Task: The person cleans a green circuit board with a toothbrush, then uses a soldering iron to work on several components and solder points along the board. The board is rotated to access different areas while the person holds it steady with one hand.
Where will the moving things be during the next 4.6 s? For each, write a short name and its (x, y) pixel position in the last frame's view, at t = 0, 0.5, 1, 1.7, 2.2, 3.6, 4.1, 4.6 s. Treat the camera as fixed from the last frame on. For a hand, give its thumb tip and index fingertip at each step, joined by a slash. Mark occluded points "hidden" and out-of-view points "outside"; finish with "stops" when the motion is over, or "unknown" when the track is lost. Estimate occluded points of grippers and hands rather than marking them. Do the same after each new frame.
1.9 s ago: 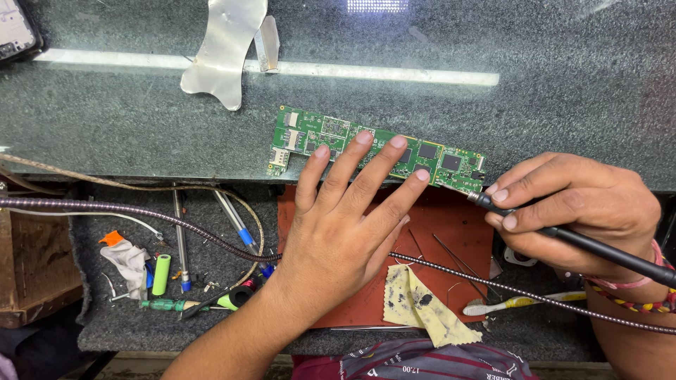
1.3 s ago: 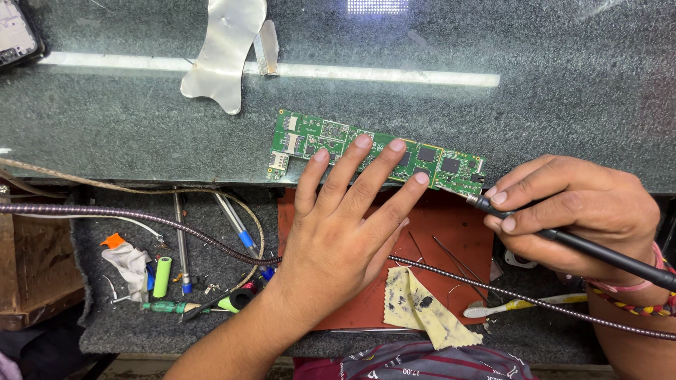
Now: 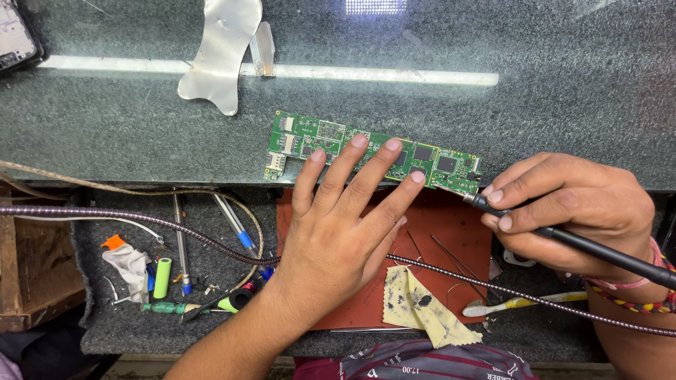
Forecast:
green circuit board: (373, 155) (366, 170) (362, 190) (380, 207) stops
black soldering iron: (560, 234) (580, 213) (500, 251) (502, 249) stops
left hand: (400, 221)/(419, 179) (389, 217)/(407, 174) (411, 246)/(399, 186) (390, 245)/(404, 187) stops
right hand: (494, 229)/(508, 222) (534, 201)/(559, 197) (456, 226)/(482, 226) (452, 227)/(476, 225) stops

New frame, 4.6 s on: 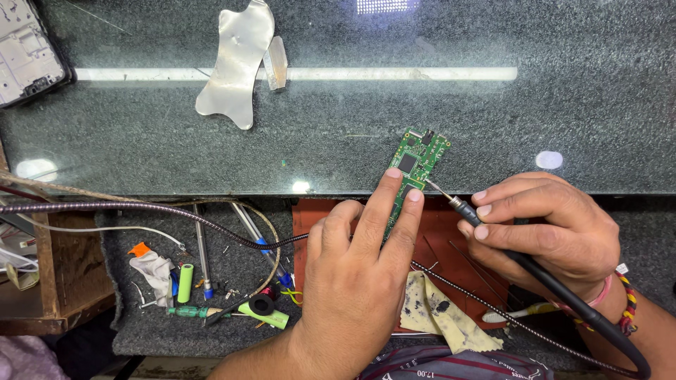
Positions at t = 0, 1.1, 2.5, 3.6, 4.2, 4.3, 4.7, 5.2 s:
green circuit board: (387, 212) (386, 213) (386, 212) (385, 212) (386, 211) (389, 208) (380, 187) (390, 183)
black soldering iron: (511, 251) (511, 249) (514, 249) (523, 239) (559, 231) (569, 224) (587, 214) (593, 219)
left hand: (396, 253)/(412, 194) (396, 253)/(412, 194) (395, 251)/(414, 194) (398, 248)/(411, 193) (397, 250)/(421, 200) (398, 252)/(423, 203) (393, 233)/(420, 192) (403, 227)/(431, 194)
right hand: (461, 234)/(482, 233) (462, 231)/(481, 229) (466, 231)/(486, 229) (477, 223)/(504, 219) (509, 211)/(540, 212) (518, 205)/(552, 204) (534, 199)/(562, 197) (528, 206)/(551, 201)

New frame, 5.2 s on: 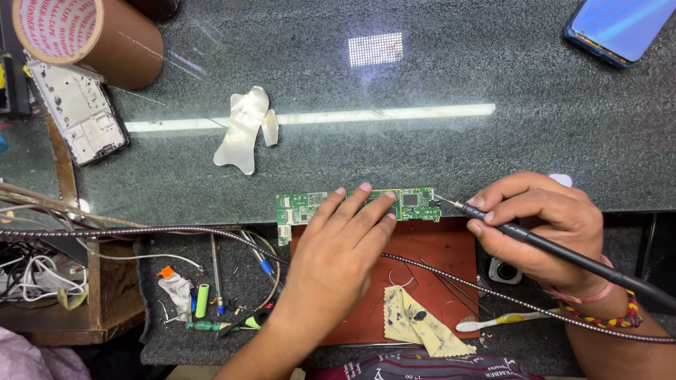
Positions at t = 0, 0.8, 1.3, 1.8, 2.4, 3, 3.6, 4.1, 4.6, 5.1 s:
green circuit board: (359, 208) (367, 207) (366, 207) (366, 208) (365, 208) (365, 208) (365, 208) (365, 209) (365, 209) (378, 193)
black soldering iron: (524, 234) (512, 236) (502, 238) (502, 238) (502, 238) (502, 239) (502, 239) (504, 238) (505, 239) (516, 232)
left hand: (371, 243)/(391, 216) (388, 232)/(406, 217) stops
right hand: (475, 226)/(489, 220) (468, 231)/(477, 226) (464, 235)/(476, 229) (464, 237)/(476, 231) (464, 235)/(476, 230) (464, 236)/(479, 230) (465, 237)/(480, 232) (465, 236)/(480, 230) (466, 236)/(481, 230) (472, 223)/(491, 219)

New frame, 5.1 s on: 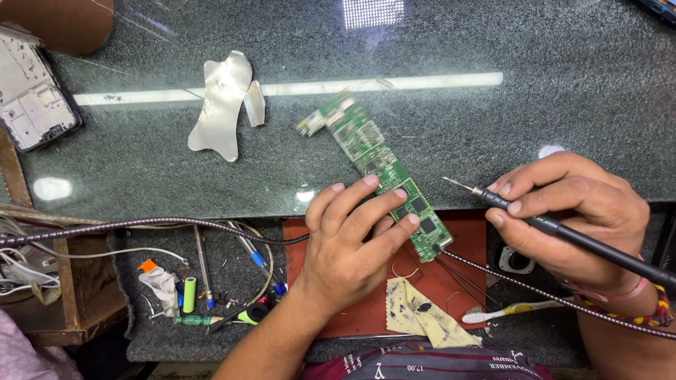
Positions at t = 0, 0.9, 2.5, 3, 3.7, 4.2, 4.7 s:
green circuit board: (384, 177) (415, 191) (419, 194) stops
black soldering iron: (546, 224) (536, 233) (532, 238) stops
left hand: (395, 225)/(415, 218) (428, 254)/(414, 215) (415, 250)/(415, 222) stops
right hand: (493, 212)/(517, 208) (487, 222)/(508, 217) (488, 238)/(502, 228) stops

